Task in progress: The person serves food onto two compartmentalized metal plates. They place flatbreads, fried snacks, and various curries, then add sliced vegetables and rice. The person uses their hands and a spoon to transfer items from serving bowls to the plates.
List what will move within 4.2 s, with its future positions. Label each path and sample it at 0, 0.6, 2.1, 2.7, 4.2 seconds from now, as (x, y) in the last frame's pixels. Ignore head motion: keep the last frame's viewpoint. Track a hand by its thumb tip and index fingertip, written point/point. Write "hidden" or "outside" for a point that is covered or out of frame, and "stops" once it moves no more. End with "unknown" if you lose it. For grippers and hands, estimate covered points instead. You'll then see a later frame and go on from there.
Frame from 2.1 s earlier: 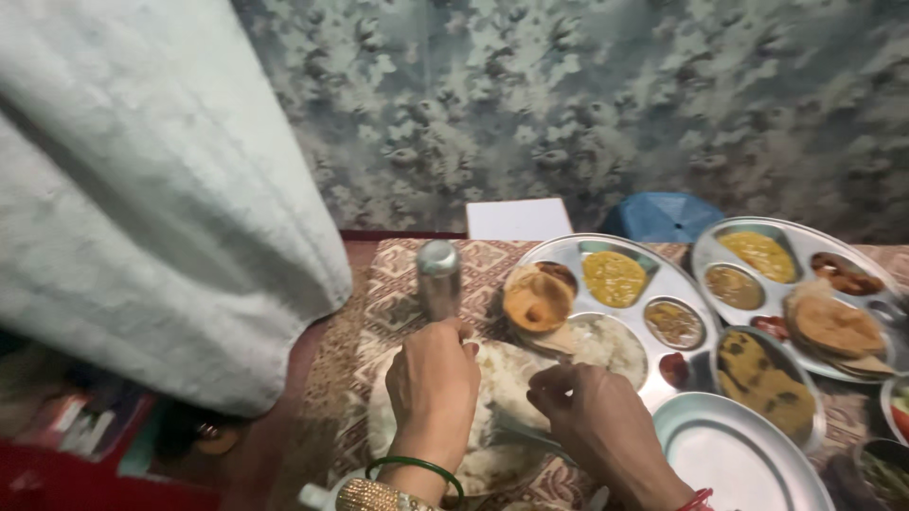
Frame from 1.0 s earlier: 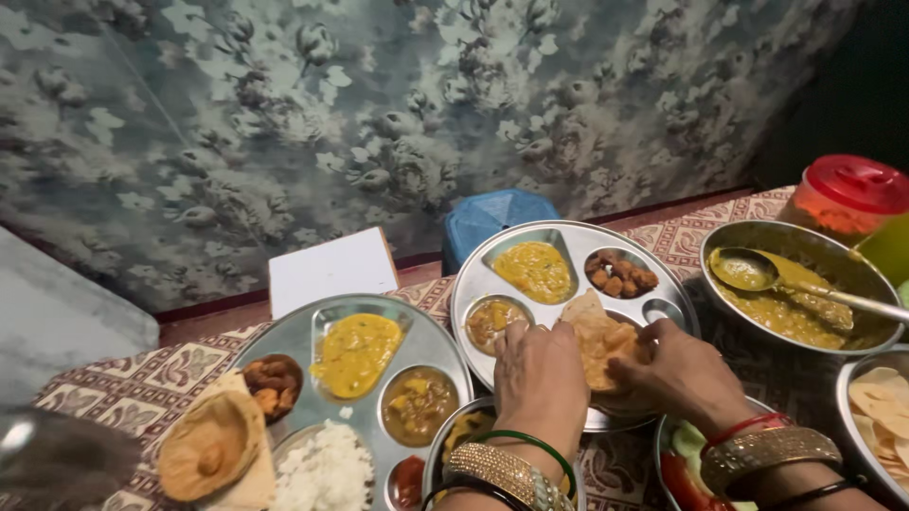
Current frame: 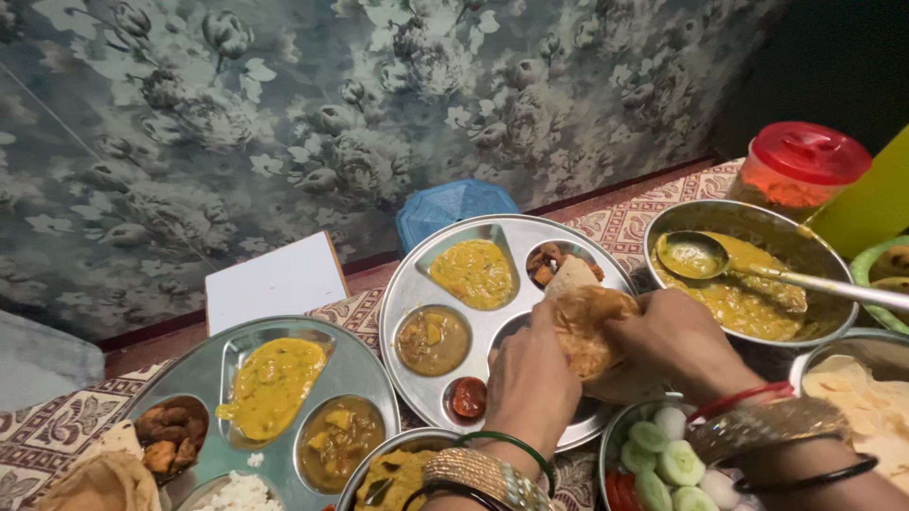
left hand: (555, 363)/(547, 307) (568, 343)/(545, 315) outside/(115, 508) outside outside
right hand: (609, 327)/(625, 328) (629, 331)/(632, 313) outside outside outside

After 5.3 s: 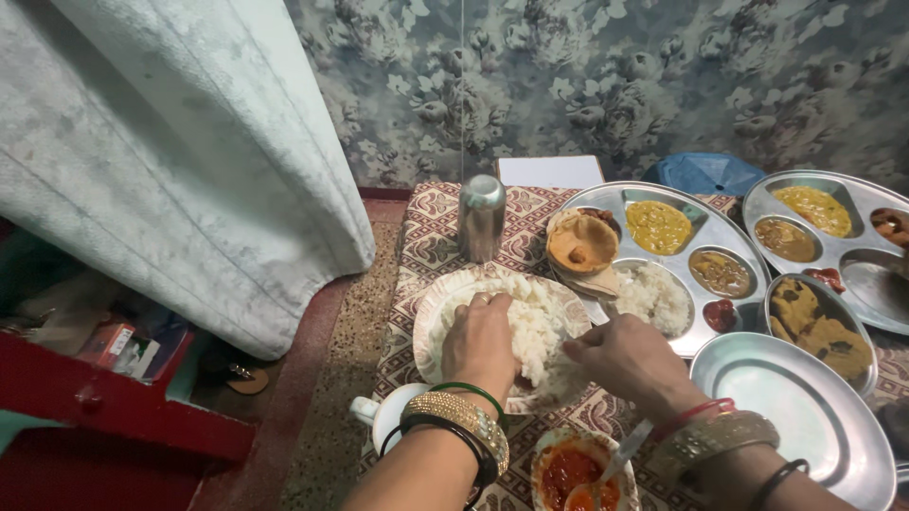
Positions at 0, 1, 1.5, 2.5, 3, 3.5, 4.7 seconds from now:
steel rice serving spoon: (577, 341) (564, 327) (555, 333) (578, 320) (579, 306) (552, 321) (572, 330)
scoop of white rice: hidden hidden hidden (534, 309) (538, 298) (509, 321) (533, 310)
left hand: (503, 355)/(505, 306) (502, 346)/(491, 292) (508, 366)/(491, 304) (495, 316)/(495, 292) (520, 329)/(501, 289) (465, 304)/(472, 278) (487, 299)/(495, 283)
right hand: (566, 345)/(574, 350) (584, 335)/(581, 339) (576, 338)/(583, 338) (571, 326)/(598, 332) (578, 316)/(607, 336) (551, 332)/(584, 346) (571, 327)/(599, 358)

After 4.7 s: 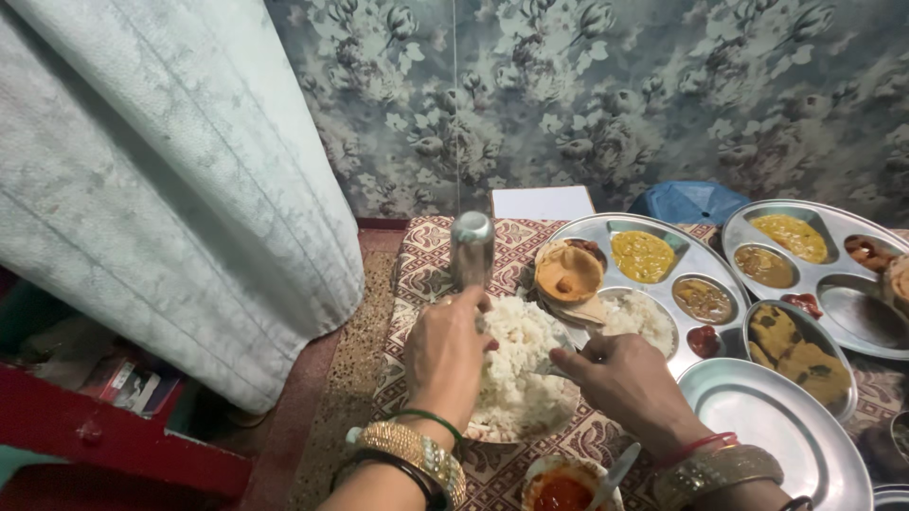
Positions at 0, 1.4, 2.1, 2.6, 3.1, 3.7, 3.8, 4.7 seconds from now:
steel rice serving spoon: (554, 355) (841, 350) (889, 349) outside (861, 323) (858, 321) (859, 321) outside
scoop of white rice: (518, 335) (831, 305) (869, 321) (870, 317) (857, 327) (847, 331) (850, 331) (872, 325)
left hand: (473, 325)/(481, 309) (798, 294)/(807, 259) (816, 309)/(822, 294) (835, 318)/(819, 301) (817, 304)/(816, 308) (802, 326)/(796, 301) (803, 321)/(800, 297) (856, 300)/(837, 304)
right hand: (555, 352)/(584, 383) (850, 343)/(853, 386) (900, 377)/outside outside (906, 382)/(894, 375) (908, 360)/(896, 368) outside/(898, 364) outside

